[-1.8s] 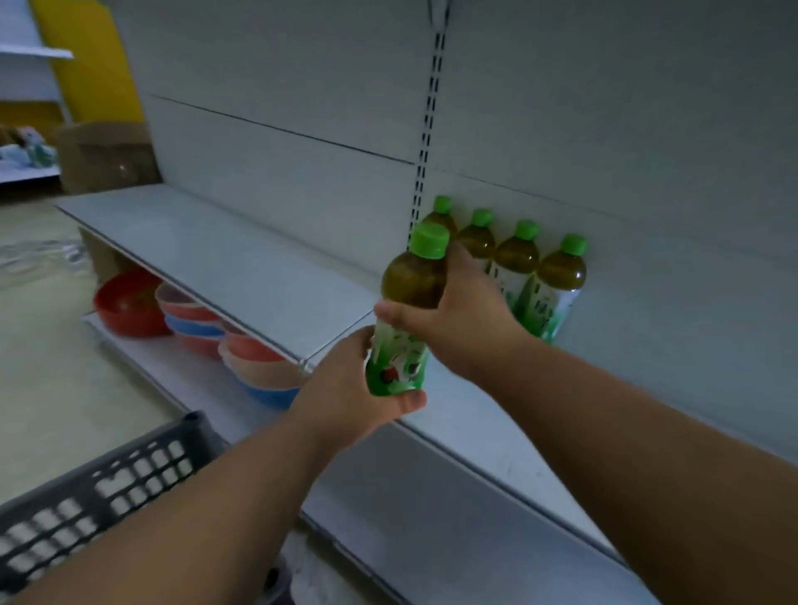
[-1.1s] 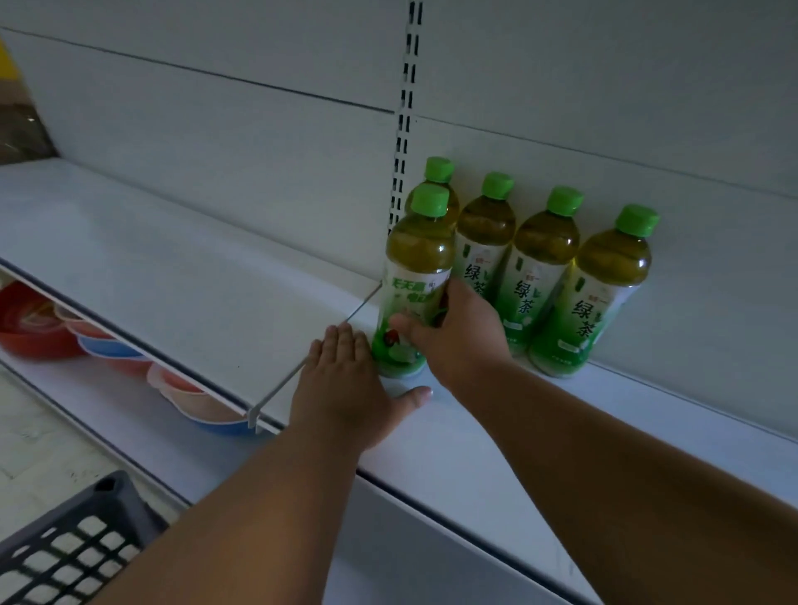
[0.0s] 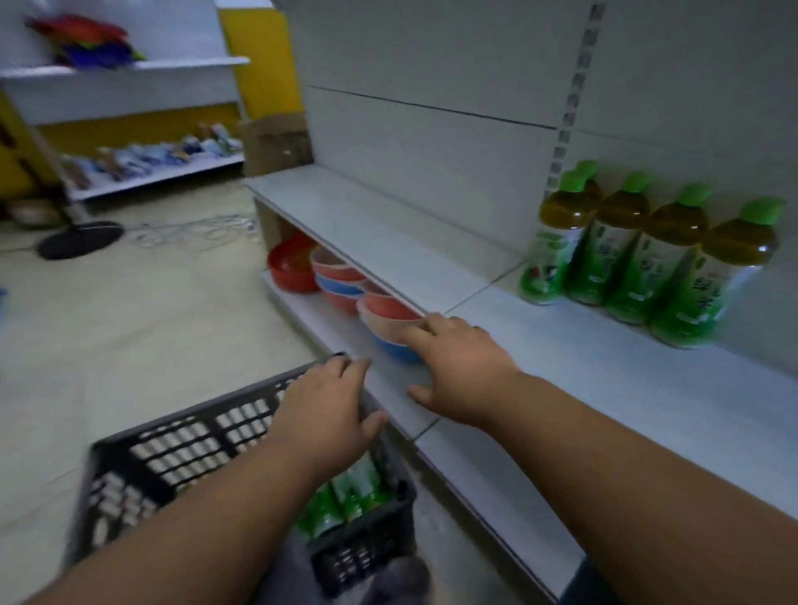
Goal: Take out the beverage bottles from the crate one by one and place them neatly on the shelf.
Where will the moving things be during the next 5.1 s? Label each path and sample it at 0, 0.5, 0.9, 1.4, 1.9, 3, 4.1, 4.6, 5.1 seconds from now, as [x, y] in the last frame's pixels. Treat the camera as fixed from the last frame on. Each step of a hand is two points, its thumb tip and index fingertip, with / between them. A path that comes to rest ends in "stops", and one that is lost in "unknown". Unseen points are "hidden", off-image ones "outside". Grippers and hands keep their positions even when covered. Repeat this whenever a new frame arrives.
green tea bottle: hidden [361, 480] [361, 480] [359, 487] [331, 469] [668, 349] [614, 281] [602, 256] [610, 258]
left hand: [390, 407]/[369, 347] [265, 512]/[238, 470] [305, 487]/[251, 468] [304, 483]/[249, 466] [306, 485]/[252, 468] [668, 465]/[621, 388] [614, 380]/[543, 311] [613, 378]/[542, 309] [498, 373]/[475, 322]
right hand: [404, 385]/[395, 331] [290, 496]/[291, 450] [320, 484]/[327, 451] [339, 465]/[354, 437] [301, 467]/[313, 436] [644, 314]/[679, 254] [586, 307]/[621, 287] [577, 280]/[615, 261] [527, 350]/[541, 299]

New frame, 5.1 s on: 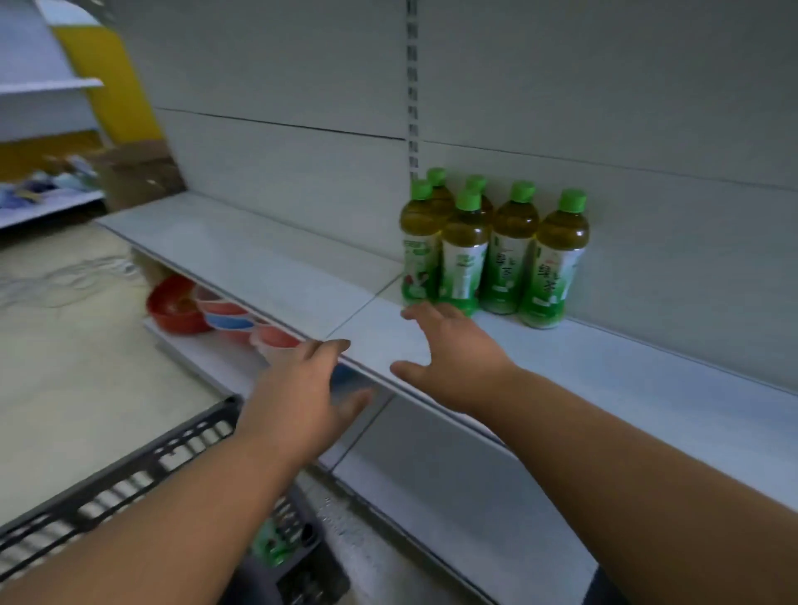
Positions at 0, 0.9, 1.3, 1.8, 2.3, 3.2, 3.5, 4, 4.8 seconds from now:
green tea bottle: outside outside outside outside outside outside [227, 513] [533, 341] [526, 300]
left hand: [370, 392]/[344, 342] outside outside outside outside outside/[4, 587] outside/[248, 516] [535, 439]/[481, 347] [521, 393]/[468, 334]
right hand: [391, 364]/[402, 309] outside outside/[92, 597] outside/[114, 584] outside outside [152, 519]/[208, 418] [500, 325]/[536, 276] [499, 333]/[534, 311]

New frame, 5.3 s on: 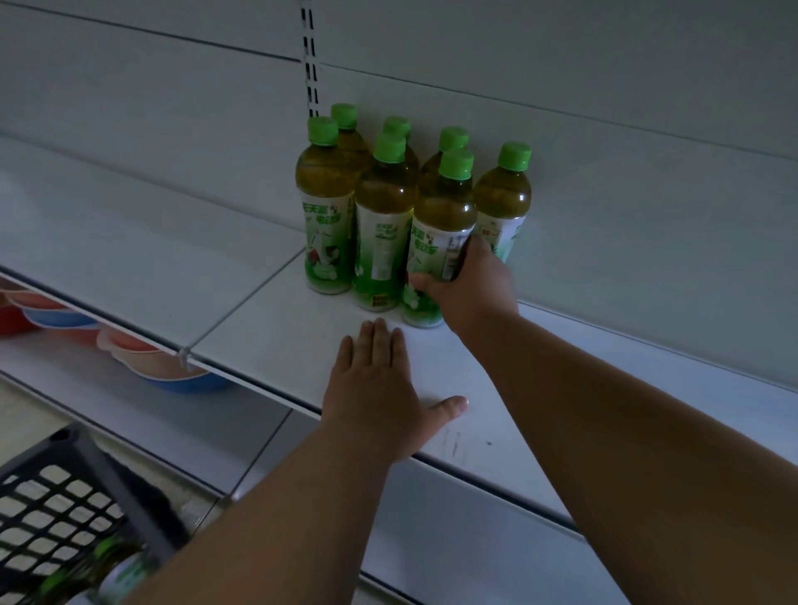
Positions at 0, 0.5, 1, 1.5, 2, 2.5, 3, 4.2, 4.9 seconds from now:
green tea bottle: outside outside outside outside outside outside outside [435, 511] [503, 314]
left hand: [460, 397]/[393, 318] [402, 400]/[365, 331] outside outside outside outside outside outside/[330, 497] [499, 412]/[434, 332]
right hand: [409, 279]/[446, 251] [411, 362]/[434, 302] outside outside outside outside outside unknown

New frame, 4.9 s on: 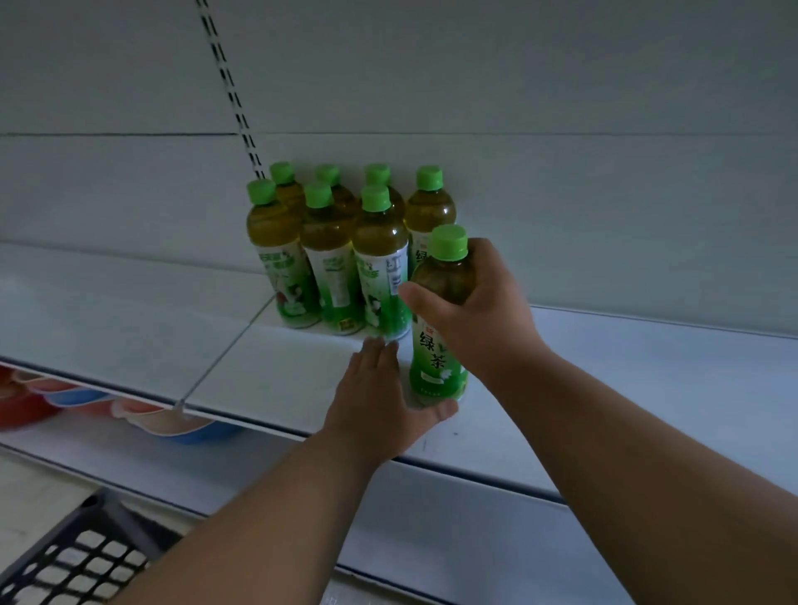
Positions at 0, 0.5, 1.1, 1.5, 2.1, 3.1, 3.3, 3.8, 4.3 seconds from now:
green tea bottle: [441, 317] [439, 302] [434, 268] [428, 272] stops
left hand: [457, 403]/[397, 343] [461, 406]/[399, 337] [460, 408]/[397, 337] [393, 426]/[356, 354] outside outside outside outside outside
right hand: [399, 288]/[438, 254] [416, 328]/[448, 301] [412, 296]/[449, 269] [392, 385]/[416, 324] outside outside outside outside outside

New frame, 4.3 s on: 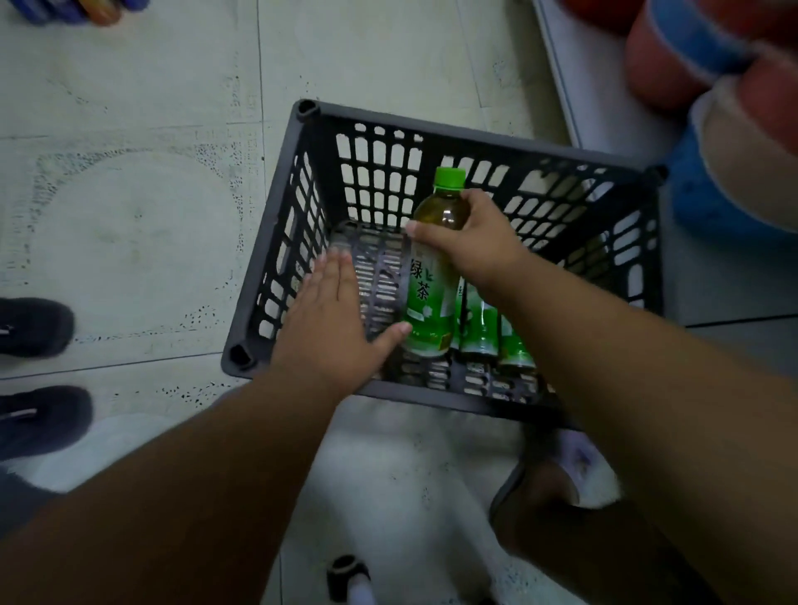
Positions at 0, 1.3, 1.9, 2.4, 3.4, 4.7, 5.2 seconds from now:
green tea bottle: [435, 264] hidden outside outside hidden hidden hidden
green tea bottle: [480, 322] [480, 322] [480, 322] [480, 322] [480, 322] [426, 286] outside
left hand: [410, 321]/[342, 247] outside outside outside [544, 328]/[486, 195] [441, 311]/[371, 250] [586, 393]/[512, 239]

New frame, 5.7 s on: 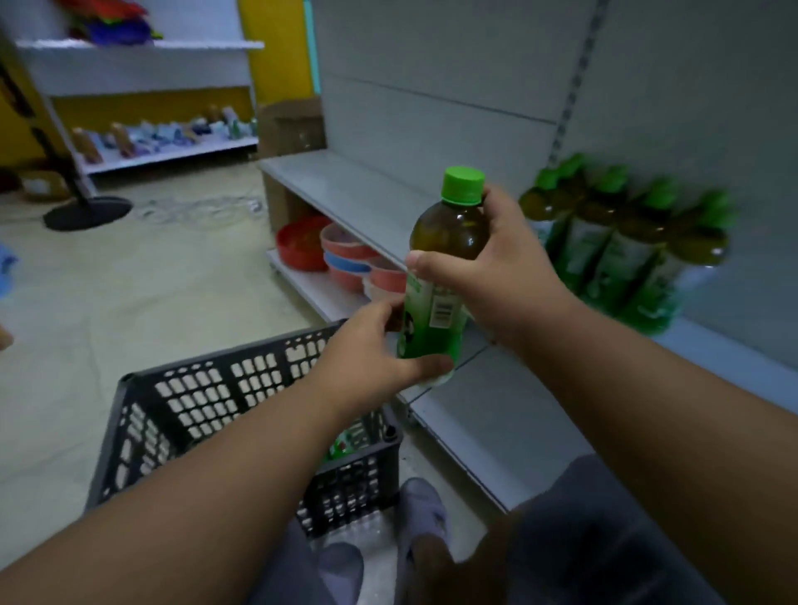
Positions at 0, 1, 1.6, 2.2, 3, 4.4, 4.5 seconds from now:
green tea bottle: [441, 277] [566, 253] [567, 245] [557, 243] hidden hidden hidden
green tea bottle: [321, 453] [321, 453] [321, 453] [321, 453] [321, 453] [280, 413] [280, 396]
left hand: [453, 363]/[430, 308] [558, 326]/[495, 283] [559, 326]/[497, 281] [405, 339]/[383, 287] [258, 429]/[212, 403] [263, 431]/[207, 418] [263, 432]/[205, 412]
right hand: [406, 260]/[442, 201] [541, 292]/[572, 280] [540, 283]/[577, 276] [407, 316]/[420, 271] [256, 403]/[268, 368] [248, 404]/[262, 384] [243, 382]/[261, 366]

